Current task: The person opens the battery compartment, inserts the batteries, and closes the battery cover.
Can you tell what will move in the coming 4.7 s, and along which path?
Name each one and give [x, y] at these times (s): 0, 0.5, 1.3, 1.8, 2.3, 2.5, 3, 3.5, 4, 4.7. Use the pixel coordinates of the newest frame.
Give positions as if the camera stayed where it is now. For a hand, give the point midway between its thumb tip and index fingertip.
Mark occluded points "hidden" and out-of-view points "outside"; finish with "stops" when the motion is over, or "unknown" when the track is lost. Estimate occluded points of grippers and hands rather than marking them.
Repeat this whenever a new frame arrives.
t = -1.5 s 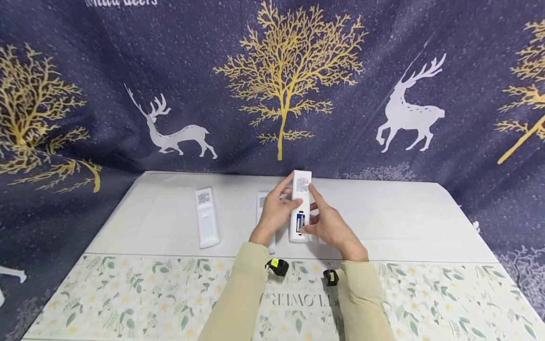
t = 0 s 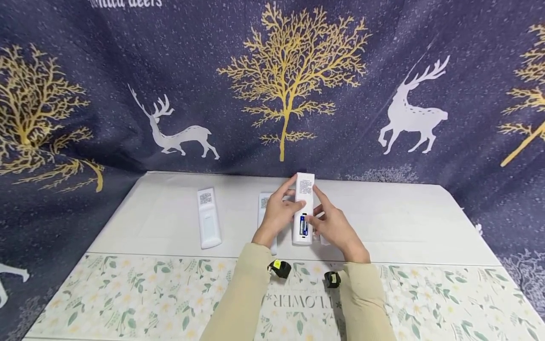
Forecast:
white battery cover: [324, 241] [324, 241] [324, 241] [324, 232] [325, 233] [325, 226] [319, 215] [308, 222] [306, 226] [306, 227]
right hand: [310, 202] [318, 206] [325, 223] [324, 232] [323, 229] [323, 219] [319, 209] [310, 214] [310, 218] [311, 219]

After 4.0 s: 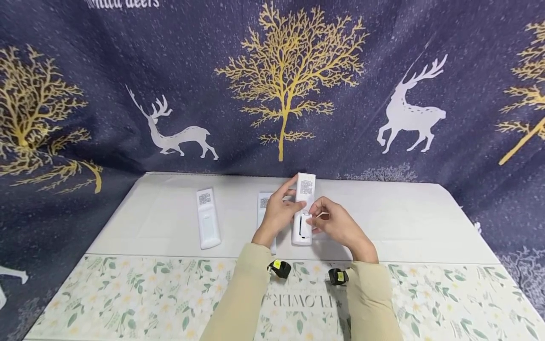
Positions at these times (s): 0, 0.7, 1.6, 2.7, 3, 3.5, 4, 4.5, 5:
right hand: [309, 218] [310, 219] [312, 199] stops

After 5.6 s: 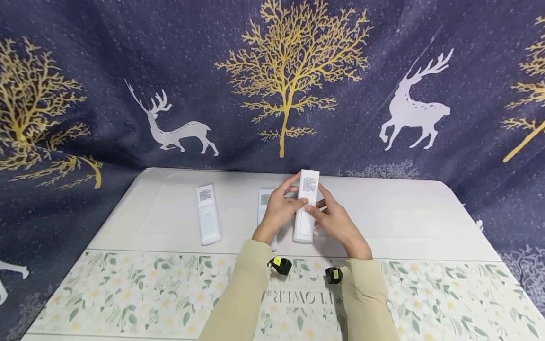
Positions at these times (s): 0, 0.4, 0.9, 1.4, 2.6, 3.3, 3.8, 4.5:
white remote control: [307, 206] [308, 207] [308, 207] [308, 207] [314, 206] [323, 212] [325, 217] [322, 219]
white battery cover: [305, 224] [305, 225] [306, 225] [306, 225] [313, 224] [322, 229] [321, 233] [319, 234]
left hand: [302, 187] [303, 187] [304, 188] [304, 188] [307, 187] [319, 197] [320, 203] [317, 203]
right hand: [312, 195] [313, 195] [313, 196] [314, 197] [319, 196] [328, 203] [329, 210] [326, 211]

